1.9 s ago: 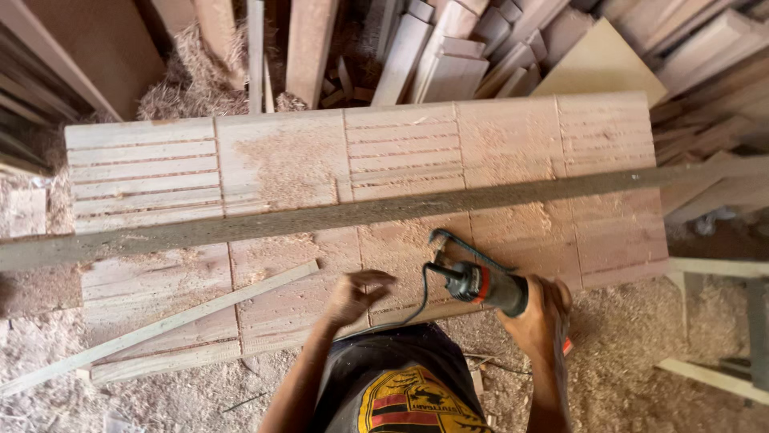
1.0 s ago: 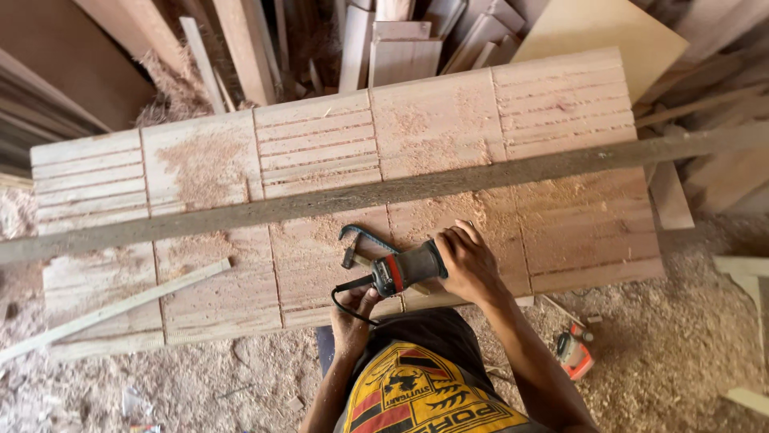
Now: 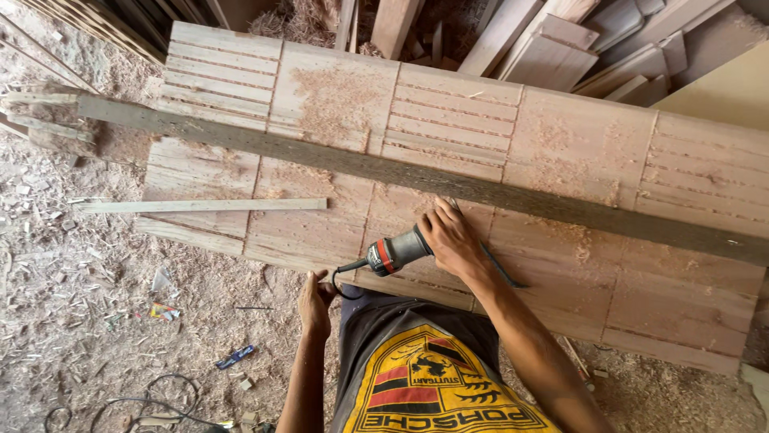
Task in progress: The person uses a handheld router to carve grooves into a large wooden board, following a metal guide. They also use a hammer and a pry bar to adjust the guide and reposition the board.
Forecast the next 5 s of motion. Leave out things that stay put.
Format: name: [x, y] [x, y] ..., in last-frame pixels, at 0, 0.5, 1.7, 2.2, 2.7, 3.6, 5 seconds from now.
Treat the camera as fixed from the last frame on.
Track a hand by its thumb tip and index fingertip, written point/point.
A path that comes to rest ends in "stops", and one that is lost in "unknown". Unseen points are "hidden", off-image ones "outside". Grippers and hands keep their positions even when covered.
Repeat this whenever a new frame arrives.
handheld trim router: [404, 249] [356, 233] stops
blue metal pry bar: [495, 265] [495, 265] [517, 205] [464, 176] [472, 189] [510, 194] [359, 130]
left hand: [311, 271]/[328, 268] [372, 251]/[346, 226] [319, 201]/[309, 195] [320, 162]/[278, 142] [320, 167]/[278, 144] [321, 165]/[278, 144] [319, 160]/[278, 142]
right hand: [442, 238]/[426, 218] [345, 222]/[329, 211] [529, 229]/[532, 226] [480, 193]/[485, 204] [490, 202]/[494, 214] [517, 204]/[529, 209] [390, 160]/[393, 143]

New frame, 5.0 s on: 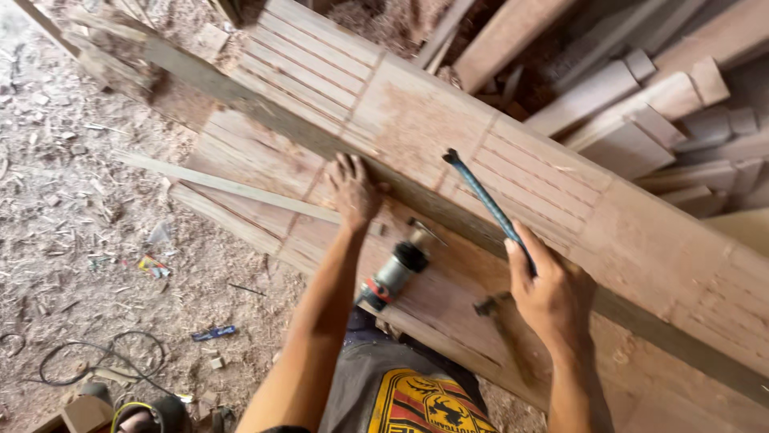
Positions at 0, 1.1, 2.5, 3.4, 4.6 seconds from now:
handheld trim router: [398, 268] [398, 268] [409, 262] [409, 265] [488, 328]
blue metal pry bar: [494, 208] [239, 106] outside outside outside
long dark guide strip: [469, 225] [456, 219] [496, 243] stops
left hand: [388, 185]/[353, 154] [246, 97]/[238, 109] [402, 289]/[383, 255] [401, 275]/[382, 252] [598, 316]/[569, 283]
right hand: [512, 246]/[517, 226] [276, 125]/[286, 133] outside outside outside

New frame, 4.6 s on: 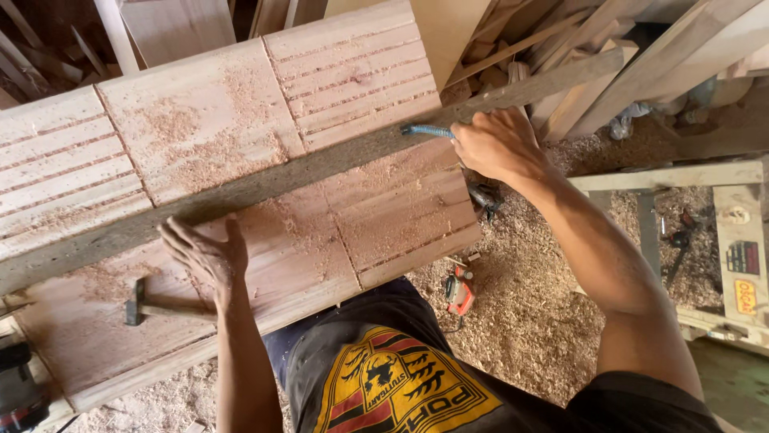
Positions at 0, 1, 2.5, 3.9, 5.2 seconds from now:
handheld trim router: [14, 385] [14, 385] outside [95, 343] [118, 336]
blue metal pry bar: [445, 132] [471, 121] [236, 261] stops
wooden-handled hammer: [174, 310] [174, 310] [162, 278] [181, 151] [181, 151]
left hand: [230, 212]/[163, 218] [228, 207]/[156, 221] [18, 386]/outside [127, 336]/[110, 343] outside
right hand: [468, 136]/[476, 143] [495, 123]/[503, 117] [156, 283]/[164, 277] [187, 236]/[166, 192] [169, 225]/[142, 213]

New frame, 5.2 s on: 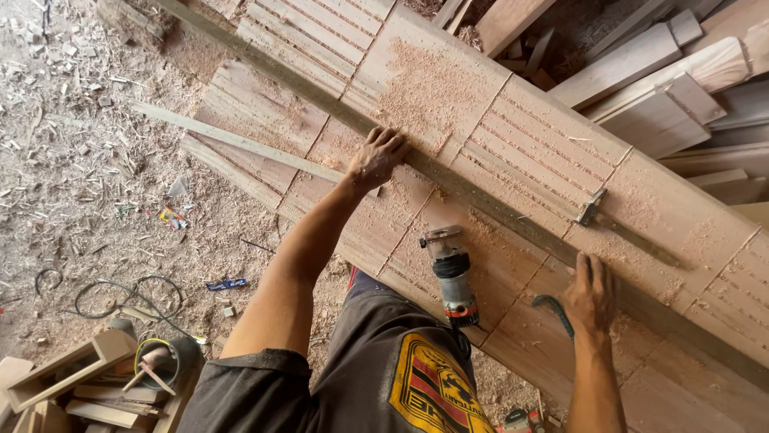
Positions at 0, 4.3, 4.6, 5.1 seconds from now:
long dark guide strip: [499, 213] [519, 247] [504, 232] [473, 200]
left hand: [399, 157]/[410, 144] [429, 195]/[446, 166] [401, 191]/[418, 161] [282, 109]/[282, 110]
right hand: [586, 276]/[583, 253] [567, 294]/[597, 280] [584, 295]/[601, 280] [515, 208]/[515, 213]

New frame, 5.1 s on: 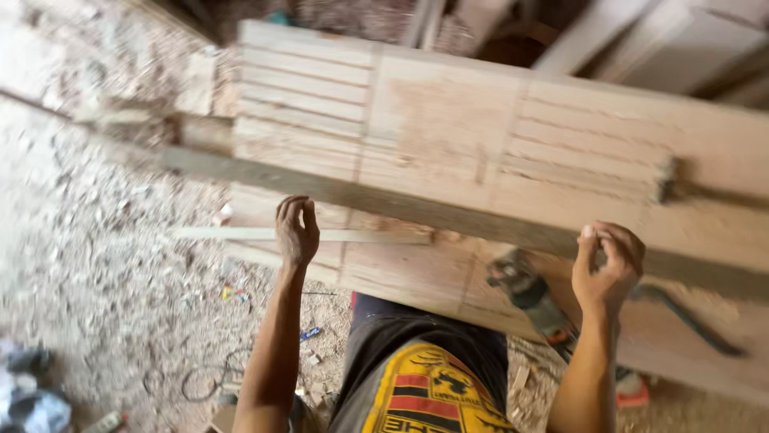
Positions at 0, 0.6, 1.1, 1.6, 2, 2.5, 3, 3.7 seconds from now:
long dark guide strip: [535, 233] [489, 221] [442, 200] [447, 203] [453, 196] [455, 191] [461, 190] [490, 208]
left hand: [309, 201]/[309, 200] [227, 177]/[237, 181] [227, 178]/[236, 183] [225, 173]/[235, 175] [236, 167]/[234, 172] [235, 165]/[234, 170] [239, 165]/[235, 171] [240, 164]/[240, 174]
right hand: [586, 232]/[588, 237] [373, 217]/[372, 198] [343, 214]/[343, 177] [350, 212]/[352, 179] [350, 205]/[352, 172] [349, 204]/[350, 171] [346, 203]/[348, 172] [341, 208]/[348, 177]

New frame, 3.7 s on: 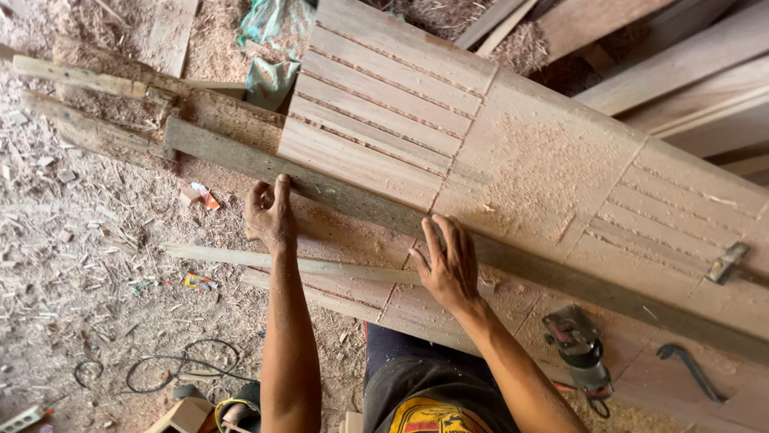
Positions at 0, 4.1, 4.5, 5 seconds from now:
wooden-handled hammer: [750, 275] [750, 275] [743, 273] [630, 305]
long dark guide strip: [613, 298] [487, 234] [598, 292] [570, 279]
right hand: [411, 252]/[428, 220] [754, 331]/[764, 359] [712, 267]/[725, 257] [616, 314]/[619, 319]

